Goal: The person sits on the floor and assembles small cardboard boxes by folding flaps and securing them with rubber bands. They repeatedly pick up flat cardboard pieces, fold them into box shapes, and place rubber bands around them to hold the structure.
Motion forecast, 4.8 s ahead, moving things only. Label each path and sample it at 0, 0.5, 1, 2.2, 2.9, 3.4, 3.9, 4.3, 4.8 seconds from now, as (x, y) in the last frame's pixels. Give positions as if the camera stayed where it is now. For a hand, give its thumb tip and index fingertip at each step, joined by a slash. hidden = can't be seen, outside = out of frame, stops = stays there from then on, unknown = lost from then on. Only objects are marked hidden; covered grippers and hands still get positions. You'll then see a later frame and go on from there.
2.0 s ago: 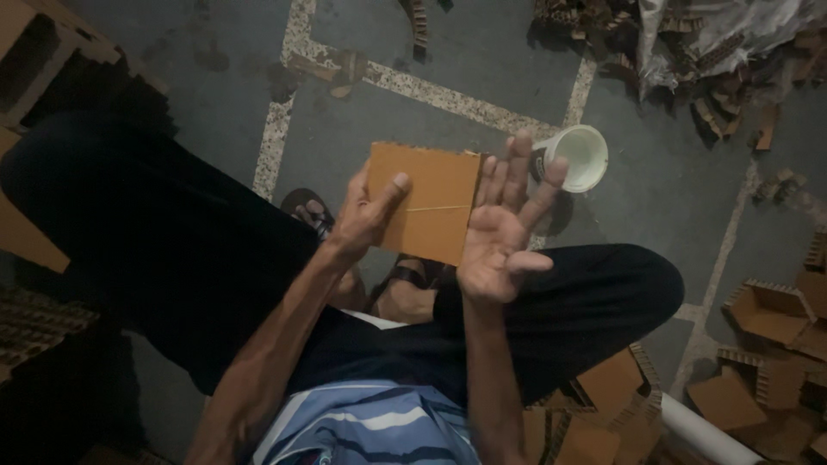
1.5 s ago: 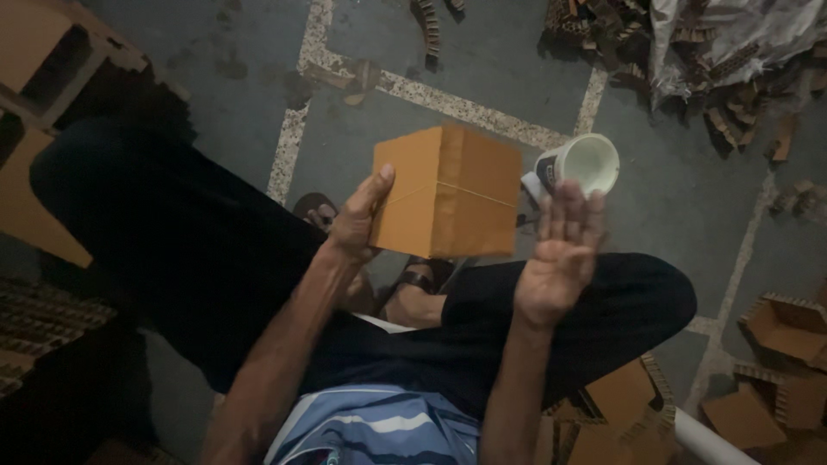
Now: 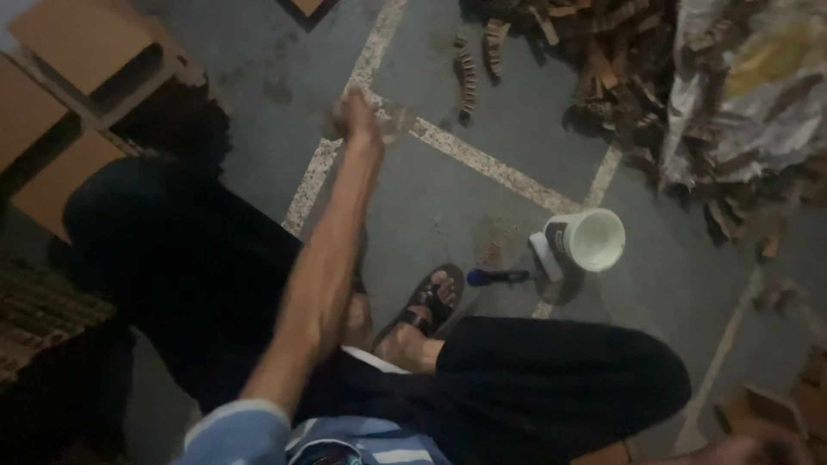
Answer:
folded brown cardboard corner box: (308, 8) (306, 12) (305, 17) (415, 184) (414, 170) (416, 184) (414, 193) stops
right hand: (461, 292)/(454, 284) (455, 288)/(444, 286) (512, 294)/(500, 289) (444, 208)/(471, 194) (430, 210)/(457, 194) stops

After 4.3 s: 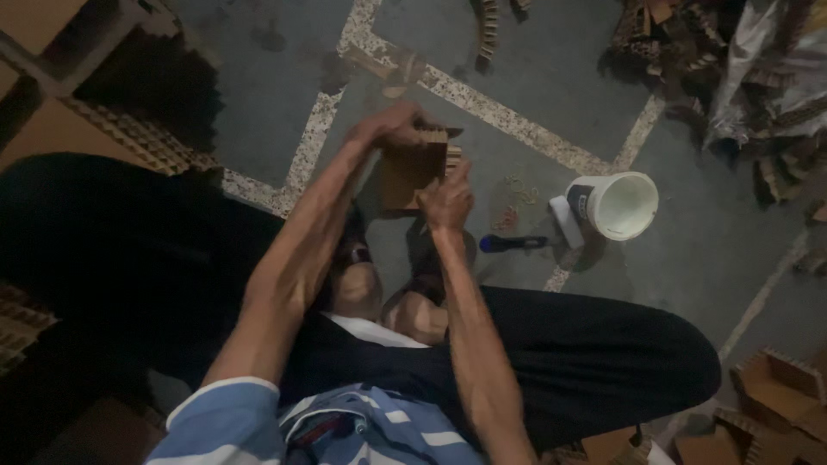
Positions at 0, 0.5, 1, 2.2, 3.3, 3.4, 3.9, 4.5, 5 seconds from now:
thin yellow rubber band: hidden hidden hidden hidden hidden hidden (476, 188) (425, 168) (414, 172)
left hand: (421, 143)/(435, 127) (414, 150)/(440, 130) (415, 156)/(448, 137) (440, 157)/(443, 139) (444, 154)/(448, 136) (444, 152)/(450, 135) (445, 146)/(458, 107) (380, 141)/(393, 124) (389, 129)/(381, 131)
right hand: (435, 179)/(462, 164) (433, 178)/(458, 165) (436, 174)/(452, 167) (527, 185)/(534, 184) (517, 170)/(533, 171) (519, 165)/(531, 171) (484, 173)/(479, 175) (472, 193)/(472, 180) (439, 190)/(471, 140)

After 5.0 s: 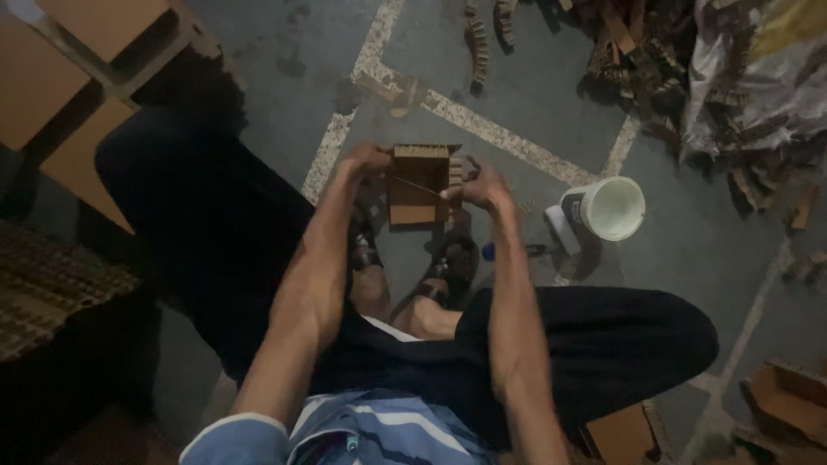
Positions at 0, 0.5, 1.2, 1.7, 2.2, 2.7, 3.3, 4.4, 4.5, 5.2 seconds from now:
folded brown cardboard corner box: (424, 183) (423, 183) (431, 184) (428, 186) (435, 182) (451, 153) (460, 241) stops
thin yellow rubber band: (419, 186) (429, 189) hidden hidden hidden hidden (467, 239) stops
left hand: (394, 151)/(387, 154) (409, 158)/(376, 116) (454, 179)/(433, 149) (454, 181)/(434, 151) (453, 196)/(433, 156) (454, 199)/(443, 166) (438, 205)/(442, 198) (447, 220)/(439, 206) stops
right hand: (443, 197)/(470, 154) (442, 189)/(449, 167) (436, 211)/(450, 203) (433, 210)/(448, 199) (447, 199)/(451, 195) (430, 229)/(459, 196) (660, 295)/(637, 178) (618, 277)/(593, 179) (615, 278)/(593, 181) (612, 272)/(588, 181)

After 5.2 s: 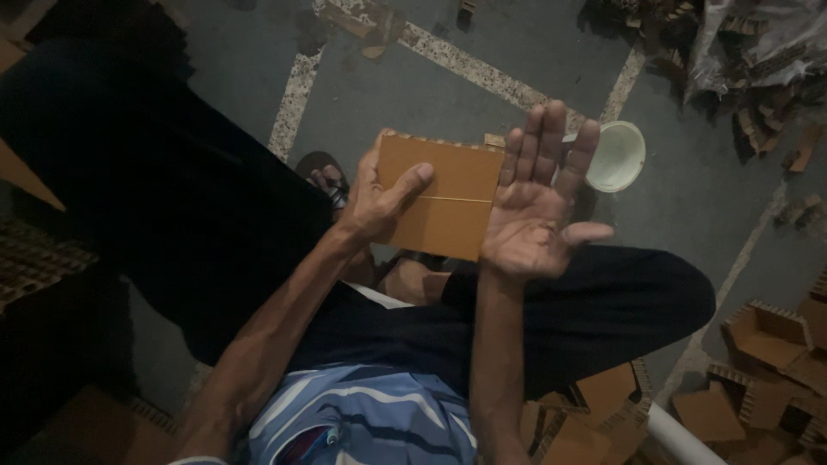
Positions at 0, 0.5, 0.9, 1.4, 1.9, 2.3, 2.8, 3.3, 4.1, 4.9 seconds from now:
folded brown cardboard corner box: (439, 198) (439, 196) (437, 195) (438, 196) (440, 195) (438, 187) (435, 186) (454, 208) (456, 211) (449, 204)
thin yellow rubber band: (452, 199) (452, 198) (451, 198) (452, 198) (454, 196) (449, 185) (448, 187) (467, 211) (464, 217) (457, 215)
left hand: (427, 171)/(418, 157) (425, 170)/(417, 154) (424, 169)/(418, 151) (425, 170)/(416, 159) (429, 169)/(420, 159) (421, 153)/(425, 144) (422, 157)/(424, 147) (444, 181)/(436, 164) (447, 187)/(444, 169) (438, 168)/(439, 154)
right hand: (611, 233)/(592, 128) (609, 227)/(588, 124) (608, 225)/(585, 123) (605, 224)/(583, 125) (611, 218)/(587, 125) (641, 242)/(620, 135) (608, 244)/(588, 139) (660, 207)/(642, 102) (758, 215)/(745, 93) (586, 319)/(594, 202)

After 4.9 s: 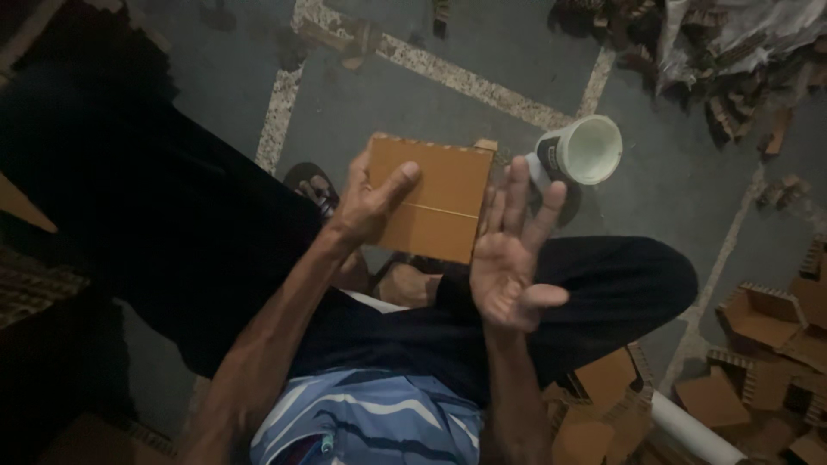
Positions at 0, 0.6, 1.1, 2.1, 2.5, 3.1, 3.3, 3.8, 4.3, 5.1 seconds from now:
folded brown cardboard corner box: (429, 200) (429, 204) (443, 228) (452, 205) (447, 183) (442, 171) (422, 144) (432, 159) (433, 164) (442, 171)
thin yellow rubber band: (438, 211) (443, 210) (454, 229) (434, 200) (453, 191) (449, 183) hidden hidden hidden (456, 172)
left hand: (414, 166)/(415, 153) (415, 171)/(418, 162) (433, 195)/(439, 186) (407, 165)/(430, 168) (393, 149)/(422, 152) (366, 141)/(407, 137) (361, 134)/(397, 127) (364, 142)/(395, 137) (370, 143)/(398, 140) (370, 146)/(406, 146)
right hand: (566, 297)/(565, 183) (584, 261)/(600, 146) (668, 204)/(659, 110) (445, 299)/(512, 188) (495, 339)/(547, 253) (523, 261)/(582, 225) (444, 262)/(529, 223) (415, 241)/(522, 190) (410, 246)/(516, 191) (430, 243)/(549, 211)

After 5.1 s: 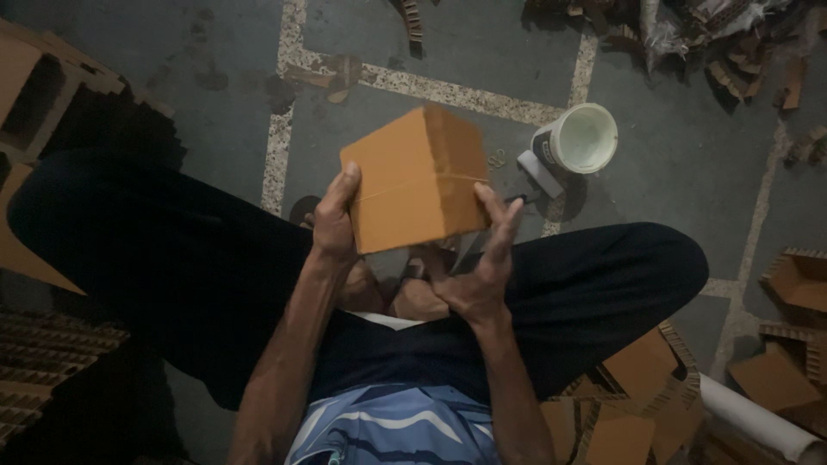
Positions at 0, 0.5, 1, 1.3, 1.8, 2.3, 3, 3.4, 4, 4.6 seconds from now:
folded brown cardboard corner box: (416, 178) (417, 186) (409, 180) (411, 186) (416, 188) (420, 190) (409, 186) (409, 180) (411, 169) (367, 163)
thin yellow rubber band: (433, 177) (425, 199) (409, 198) (412, 210) (427, 209) (418, 203) (424, 205) (422, 202) (405, 177) (386, 151)
left hand: (346, 166)/(382, 161) (351, 166)/(385, 161) (337, 167)/(376, 160) (341, 170)/(378, 166) (348, 171)/(385, 165) (363, 171)/(398, 172) (348, 167)/(382, 167) (340, 169)/(380, 165) (353, 168)/(381, 157) (391, 177)/(408, 163)
right hand: (415, 249)/(520, 200) (423, 265)/(482, 217) (460, 261)/(539, 199) (453, 262)/(486, 211) (432, 290)/(461, 228) (420, 290)/(496, 201) (434, 304)/(490, 225) (476, 263)/(532, 206) (416, 254)/(486, 197) (447, 168)/(462, 172)

